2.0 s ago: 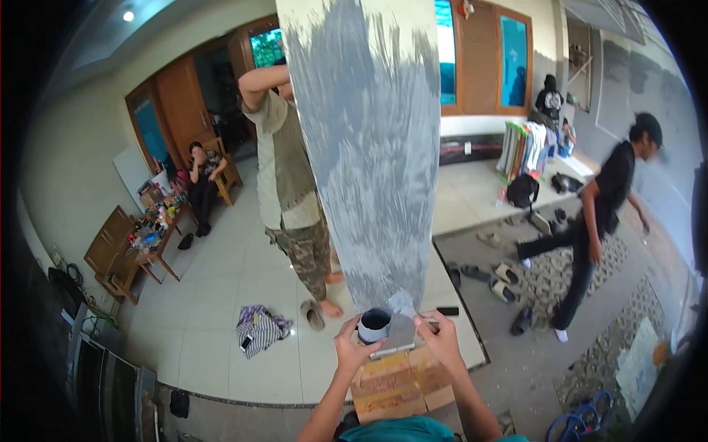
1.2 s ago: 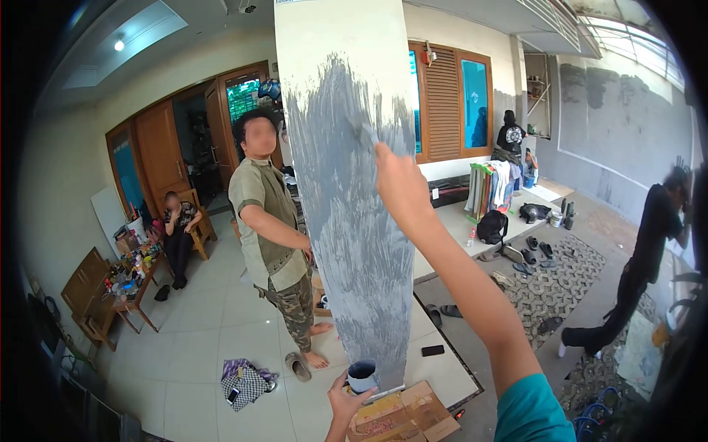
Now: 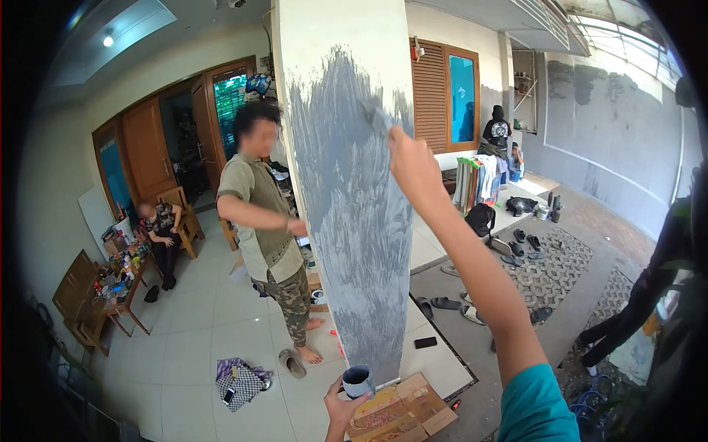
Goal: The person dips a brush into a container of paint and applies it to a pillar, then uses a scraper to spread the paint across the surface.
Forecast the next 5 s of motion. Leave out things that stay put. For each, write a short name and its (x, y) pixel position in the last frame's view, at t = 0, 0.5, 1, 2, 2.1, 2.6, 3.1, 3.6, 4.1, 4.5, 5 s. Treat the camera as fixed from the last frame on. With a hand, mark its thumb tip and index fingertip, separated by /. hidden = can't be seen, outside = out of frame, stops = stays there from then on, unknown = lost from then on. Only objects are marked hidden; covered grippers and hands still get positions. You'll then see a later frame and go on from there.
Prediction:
paintbrush coated in gray paint: (381, 122) (390, 90) (388, 83) (391, 147) (404, 106) (413, 137) (410, 146) (406, 141) (415, 152) (421, 89) (431, 79)
small gray paint cup: (357, 382) (356, 381) (358, 380) (356, 382) (356, 382) (363, 378) (362, 381) (356, 384) (362, 383) (362, 381) (378, 378)
left hand: (370, 393)/(349, 377) (369, 392)/(347, 376) (370, 391)/(350, 374) (368, 393)/(348, 377) (368, 393)/(348, 376) (375, 389)/(355, 372) (373, 393)/(353, 375) (368, 397)/(348, 381) (374, 395)/(355, 379) (375, 396)/(350, 378) (389, 390)/(367, 373)
right hand: (393, 146)/(395, 142) (401, 112)/(405, 114) (403, 105)/(408, 110) (410, 155)/(417, 158) (416, 126)/(422, 130) (425, 151)/(432, 158) (423, 160)/(429, 165) (420, 156)/(424, 155) (428, 169)/(433, 166) (431, 106)/(436, 108) (444, 103)/(446, 100)

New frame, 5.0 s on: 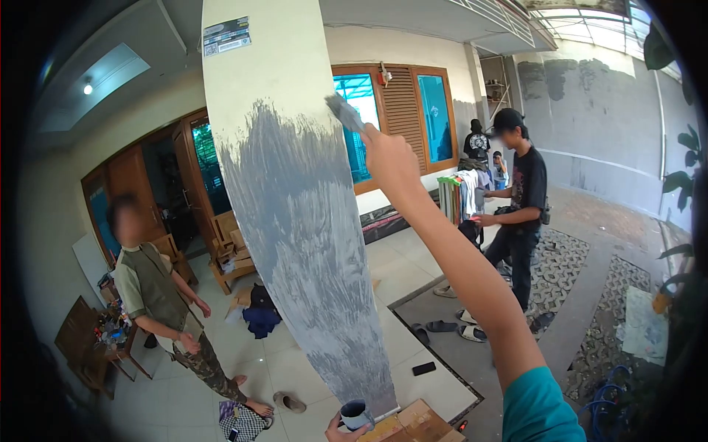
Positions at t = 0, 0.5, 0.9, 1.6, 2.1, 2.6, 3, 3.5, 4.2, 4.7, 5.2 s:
paintbrush coated in gray paint: (348, 116) (354, 132) (347, 103) (336, 120) (347, 141) (351, 132) (350, 136) (351, 112) (323, 138) (324, 138) (324, 155)
small gray paint cup: (355, 415) (363, 415) (367, 411) (368, 409) (362, 411) (362, 414) (361, 414) (363, 414) (361, 418) stops
left hand: (366, 426)/(344, 411) (375, 425)/(350, 412) (378, 422)/(356, 408) (381, 419)/(356, 407) (373, 421)/(349, 409) (373, 424)/(349, 413) (373, 424)/(348, 412) (373, 424)/(350, 413) (374, 426)/(348, 414) stops
right hand: (365, 140)/(369, 135) (371, 157)/(375, 153) (362, 128)/(367, 126) (346, 140)/(350, 138) (363, 143)/(363, 140) (367, 134)/(367, 133) (365, 137)/(366, 135) (367, 120)/(366, 122) (338, 157)/(339, 158) (339, 154)/(341, 151) (341, 159)/(341, 158)

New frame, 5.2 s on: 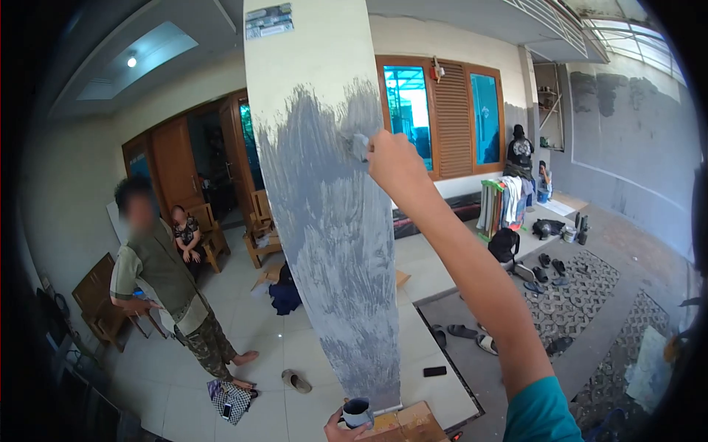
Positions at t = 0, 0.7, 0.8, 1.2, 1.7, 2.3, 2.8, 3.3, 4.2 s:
paintbrush coated in gray paint: (360, 146) (352, 117) (354, 138) (347, 137) (332, 102) (327, 137) (265, 146) (244, 141) (250, 185)
small gray paint cup: (357, 413) (349, 418) (350, 418) (352, 417) (341, 412) (331, 415) (300, 410) (288, 415) (292, 414)
left hand: (367, 425)/(345, 408) (359, 428)/(338, 411) (359, 430)/(338, 414) (363, 429)/(341, 412) (351, 426)/(329, 411) (335, 428)/(319, 410) (305, 431)/(295, 408) (292, 429)/(286, 407) (295, 426)/(289, 406)
right hand: (376, 151)/(377, 150) (362, 133)/(367, 131) (364, 164)/(369, 161) (358, 162)/(364, 155) (346, 123)/(350, 120) (342, 139)/(349, 136) (273, 164)/(281, 156) (254, 151)/(263, 146) (259, 200)/(264, 194)

